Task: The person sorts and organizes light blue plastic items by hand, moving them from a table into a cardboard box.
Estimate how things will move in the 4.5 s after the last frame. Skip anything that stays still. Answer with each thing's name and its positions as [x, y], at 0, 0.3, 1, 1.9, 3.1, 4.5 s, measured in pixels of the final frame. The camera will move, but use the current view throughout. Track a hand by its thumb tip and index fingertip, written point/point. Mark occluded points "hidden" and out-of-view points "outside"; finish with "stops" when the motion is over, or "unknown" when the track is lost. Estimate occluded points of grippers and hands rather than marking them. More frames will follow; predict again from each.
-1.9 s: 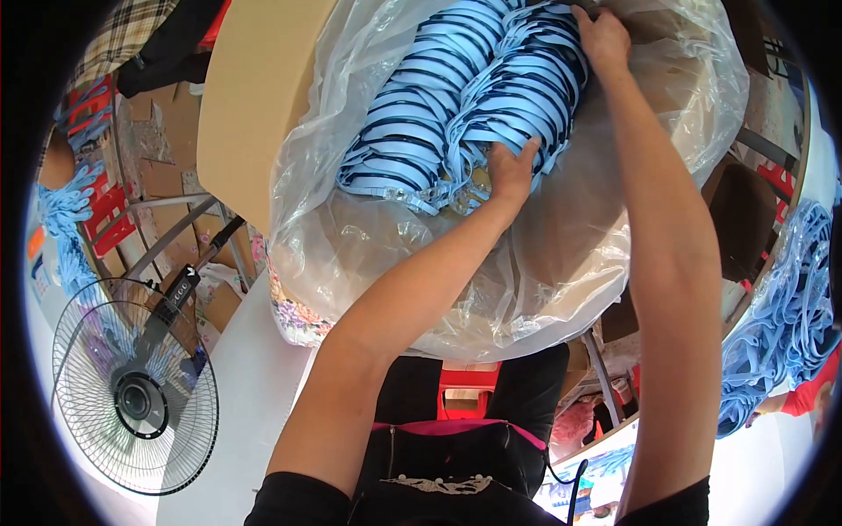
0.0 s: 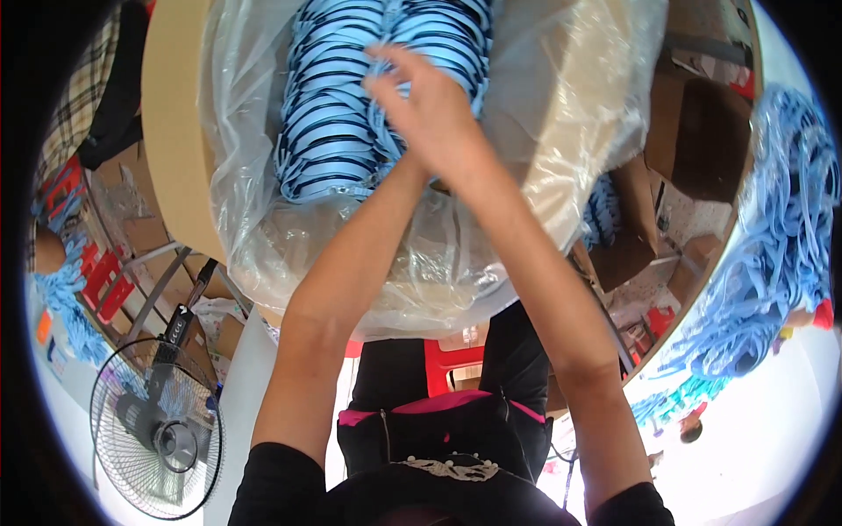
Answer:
stack of light blue goggles: [445, 46] [402, 48] [448, 65] stops
stack of light blue goggles: hidden [726, 313] [726, 313] [744, 304] [732, 304] [734, 300]
left hand: [428, 100]/[429, 101] [415, 122]/[410, 124] [425, 287]/[456, 235] [746, 312]/[727, 311] [743, 327]/[727, 314] [741, 331]/[735, 317]
right hand: [373, 86]/[382, 51] [451, 317]/[442, 303] [538, 390]/[537, 379] [737, 360]/[747, 350] [749, 332]/[751, 329] [768, 307]/[767, 299]

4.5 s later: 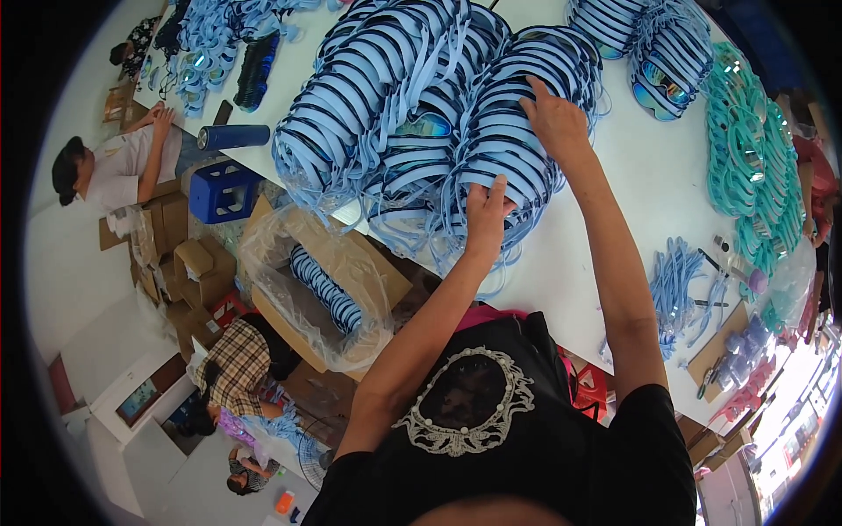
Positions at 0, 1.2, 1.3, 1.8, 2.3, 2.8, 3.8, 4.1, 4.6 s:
stack of light blue goggles: [510, 151] [517, 149] [517, 152] [539, 188] [389, 295] [312, 304] [375, 280] [377, 288] [367, 283]
left hand: [502, 176]/[501, 173] [498, 160]/[499, 158] [495, 162]/[499, 161] [513, 225]/[507, 231] [374, 345]/[379, 330] [310, 328]/[313, 308] [373, 301]/[385, 293] [371, 308]/[384, 299] [370, 293]/[350, 285]
right hand: [521, 98]/[531, 85] [511, 94]/[531, 72] [508, 105]/[526, 73] [560, 165]/[568, 123] [375, 293]/[363, 246] [300, 314]/[283, 301] [351, 283]/[352, 273] [350, 278]/[357, 270] [350, 261]/[356, 263]

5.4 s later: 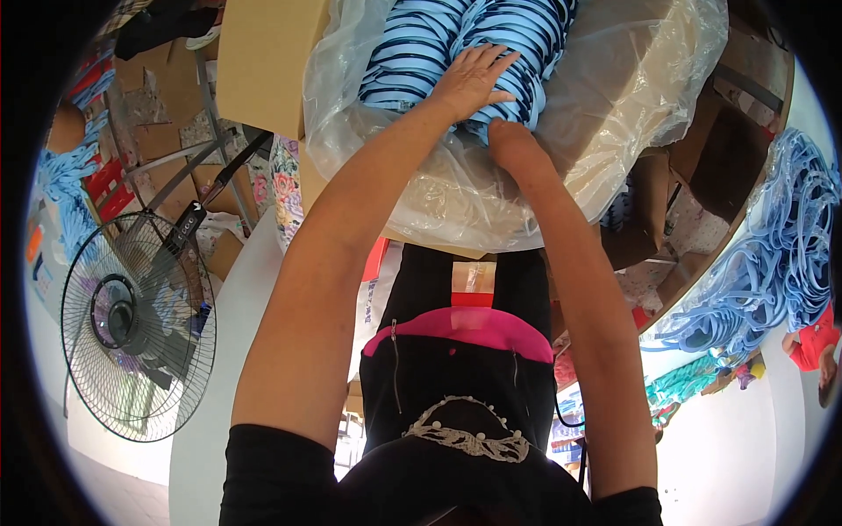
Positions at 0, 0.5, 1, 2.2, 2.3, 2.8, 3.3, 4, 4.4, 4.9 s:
cardboard box with clear plastic liner: [487, 85] [487, 85] [487, 85] [487, 85] [487, 85] [487, 85] [487, 85] [536, 18] [519, 2] [478, 56]
left hand: [515, 96]/[521, 53] [475, 68]/[471, 53] [464, 90]/[464, 82] [402, 120]/[411, 115] [403, 120]/[410, 116] [410, 102]/[415, 101] [403, 107]/[403, 102] [427, 165]/[450, 152] [349, 162]/[378, 147] [360, 163]/[371, 145]
right hand: [496, 132]/[499, 131] [511, 111]/[516, 107] [520, 93]/[545, 83] [467, 110]/[454, 102] [467, 110]/[453, 102] [452, 121]/[442, 112] [445, 118]/[446, 113] [557, 99]/[602, 86] [456, 169]/[496, 136] [541, 222]/[534, 197]

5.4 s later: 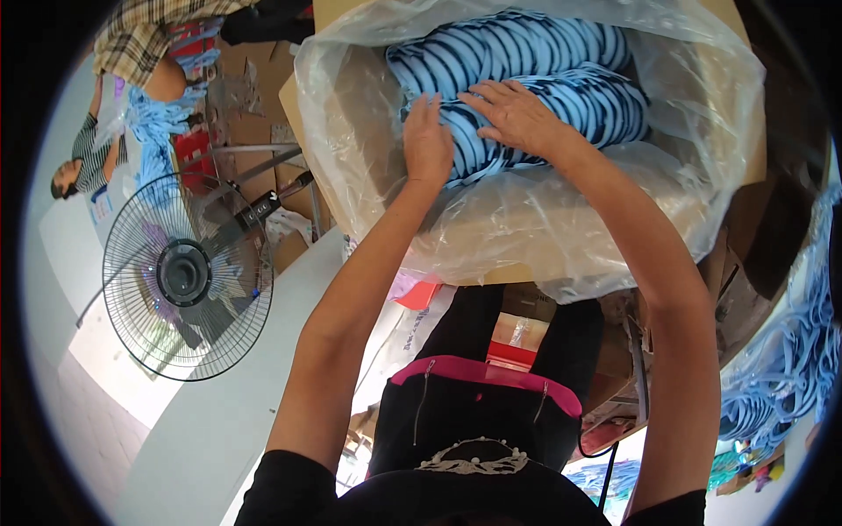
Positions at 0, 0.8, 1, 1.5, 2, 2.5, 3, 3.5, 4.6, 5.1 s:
left hand: [439, 121]/[428, 96] [487, 130]/[484, 117] [488, 129]/[482, 122] [488, 133]/[502, 118] [482, 135]/[491, 123] [478, 135]/[491, 123] [501, 157]/[504, 116] [503, 153]/[506, 115] [484, 110]/[484, 101] [471, 123]/[461, 110]
right hand: [480, 123]/[462, 95] [502, 102]/[479, 82] [503, 103]/[479, 84] [506, 103]/[488, 88] [503, 107]/[488, 101] [515, 156]/[513, 137] [517, 151]/[517, 147] [514, 156]/[526, 151] [519, 159]/[526, 152] [494, 159]/[516, 148]

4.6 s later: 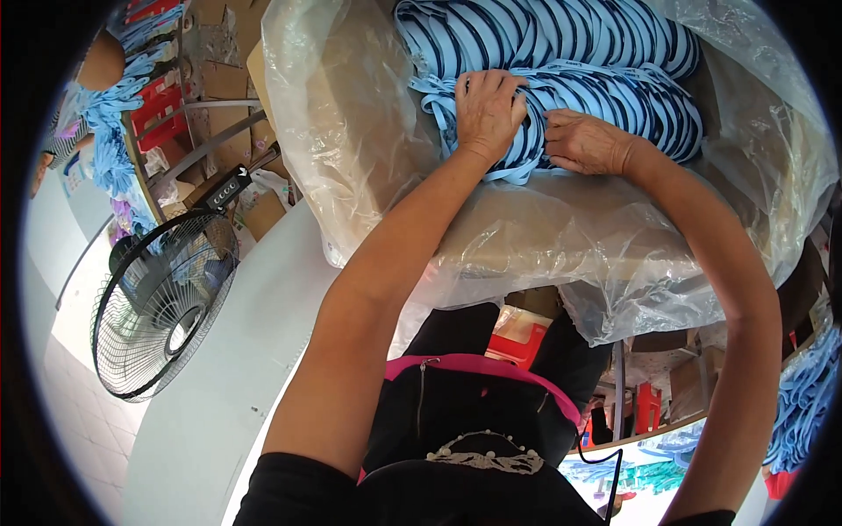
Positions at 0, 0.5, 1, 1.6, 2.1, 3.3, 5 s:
left hand: [521, 95]/[523, 84] [505, 111]/[496, 93] [506, 113]/[495, 96] [490, 112]/[474, 90] [518, 96]/[520, 67] [544, 92]/[553, 70] [615, 133]/[611, 71]
right hand: [553, 161]/[562, 153] [523, 155]/[549, 144] [522, 122]/[535, 111] [499, 99]/[531, 108] [528, 80]/[524, 95] [515, 162]/[521, 162] [615, 86]/[633, 71]

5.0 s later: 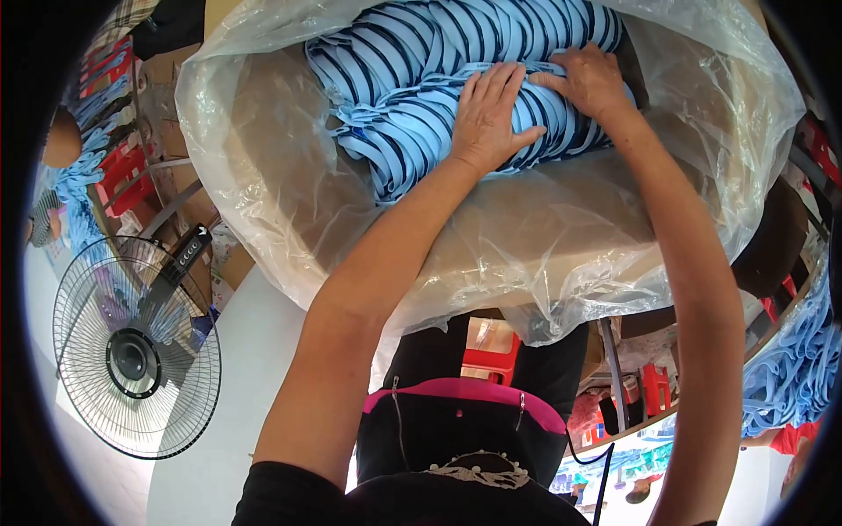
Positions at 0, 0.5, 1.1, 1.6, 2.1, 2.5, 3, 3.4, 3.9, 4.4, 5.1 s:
cardboard box with clear plastic liner: [480, 138] [480, 138] [464, 87] [470, 119] [471, 140] [480, 116] [484, 114] [479, 116] [488, 117] [479, 116] [469, 126]
left hand: [544, 128]/[526, 66] [489, 298]/[505, 229] [462, 252]/[467, 204] [449, 100]/[453, 84] [456, 99]/[448, 101] [538, 66]/[546, 49] [607, 69]/[597, 29] [594, 73]/[588, 29] [555, 100]/[566, 59] [585, 84]/[591, 42] [492, 138]/[503, 101]
right hand: [537, 81]/[556, 60] [698, 208]/[757, 181] [699, 149]/[724, 138] [705, 146]/[735, 136] [717, 122]/[721, 106] [713, 125]/[719, 109] [716, 127]/[717, 113] [713, 123]/[717, 110] [718, 116]/[736, 103] [710, 106]/[735, 97] [709, 105]/[729, 94]

